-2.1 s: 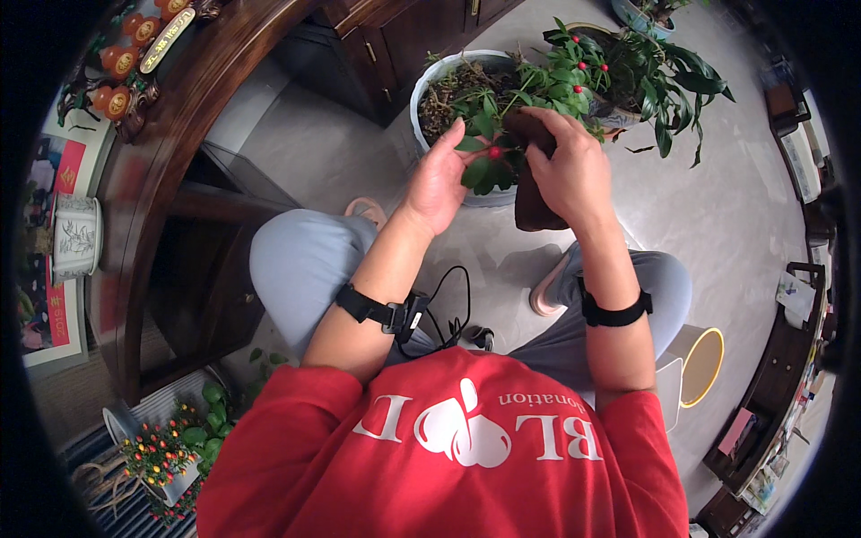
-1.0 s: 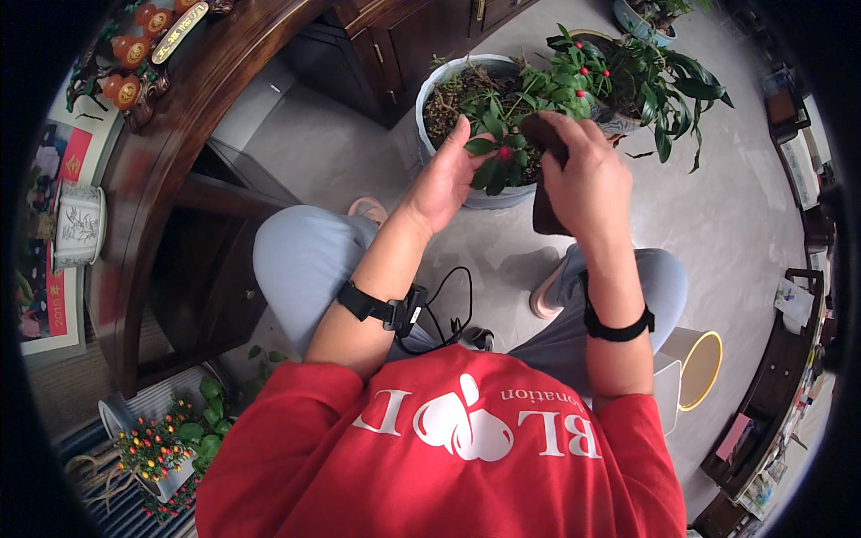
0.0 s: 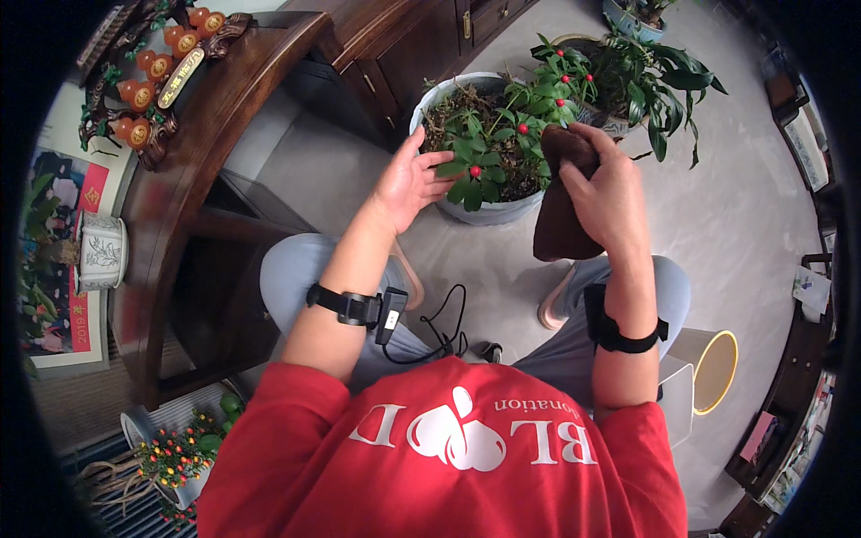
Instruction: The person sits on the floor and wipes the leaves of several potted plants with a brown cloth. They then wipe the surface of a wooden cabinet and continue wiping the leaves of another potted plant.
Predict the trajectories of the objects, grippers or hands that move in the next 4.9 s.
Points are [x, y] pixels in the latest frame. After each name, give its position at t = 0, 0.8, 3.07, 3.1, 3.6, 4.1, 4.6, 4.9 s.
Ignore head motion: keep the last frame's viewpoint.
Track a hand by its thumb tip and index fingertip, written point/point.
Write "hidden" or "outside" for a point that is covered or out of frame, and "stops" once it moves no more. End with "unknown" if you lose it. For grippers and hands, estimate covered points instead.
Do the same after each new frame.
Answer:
brown cloth: [562, 202] [544, 206] [513, 197] [514, 197] [515, 197] [517, 191] [521, 187] [513, 180]
left hand: [417, 126]/[456, 158] [450, 104]/[482, 133] [444, 116]/[477, 141] [443, 116]/[477, 141] [451, 121]/[477, 149] [447, 119]/[474, 148] [446, 123]/[466, 146] [438, 116]/[456, 136]
right hand: [570, 163]/[577, 128] [544, 172]/[548, 142] [495, 154]/[488, 135] [498, 156]/[491, 137] [501, 155]/[490, 135] [504, 154]/[493, 134] [507, 151]/[500, 129] [500, 142]/[492, 120]

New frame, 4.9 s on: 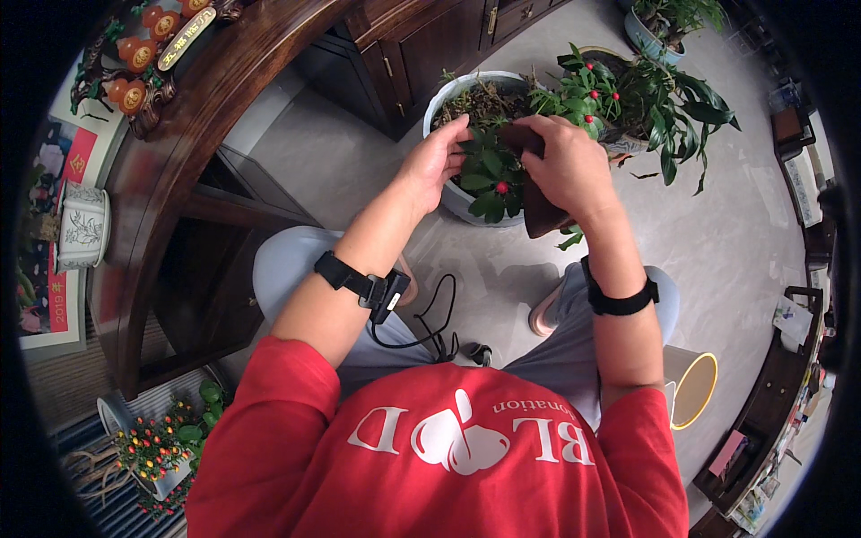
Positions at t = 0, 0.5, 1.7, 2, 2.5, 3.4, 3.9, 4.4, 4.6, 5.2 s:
brown cloth: [537, 192] [513, 182] [538, 174] [566, 181] [528, 190] [506, 208] [638, 216] [563, 296] [512, 290] [496, 247]
left hand: [465, 114]/[478, 136] [468, 110]/[485, 131] [468, 110]/[484, 130] [466, 120]/[480, 139] [458, 123]/[477, 138] [452, 116]/[480, 134] [448, 92]/[477, 110] [496, 235]/[476, 240] [471, 181]/[462, 170] [460, 154]/[475, 153]
right hand: [529, 152]/[523, 127] [503, 141]/[496, 117] [533, 135]/[527, 106] [571, 151]/[568, 118] [522, 162]/[524, 130] [502, 171]/[492, 144] [671, 170]/[678, 151] [572, 258]/[575, 233] [510, 254]/[517, 236] [500, 213]/[510, 192]

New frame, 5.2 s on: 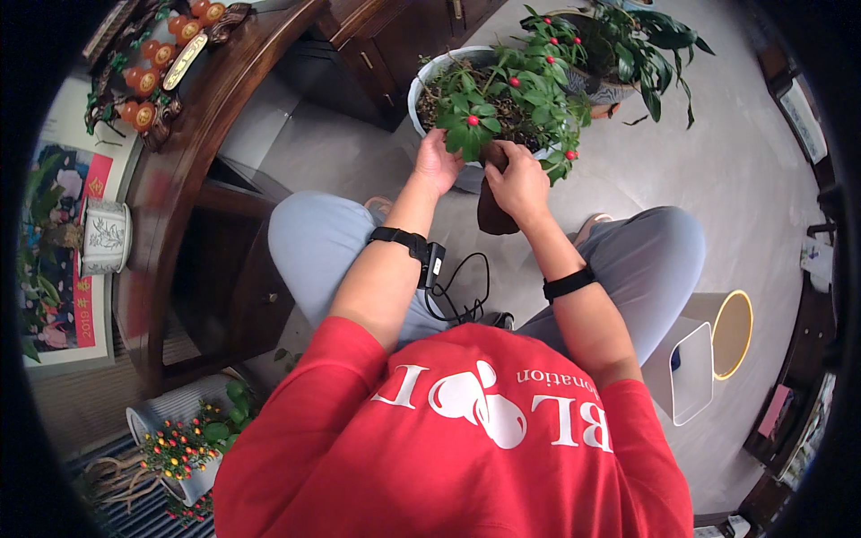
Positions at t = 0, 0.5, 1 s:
brown cloth: [492, 199] [480, 176] [481, 191]
right hand: [489, 165]/[495, 145] [484, 138]/[495, 123] [481, 161]/[492, 144]

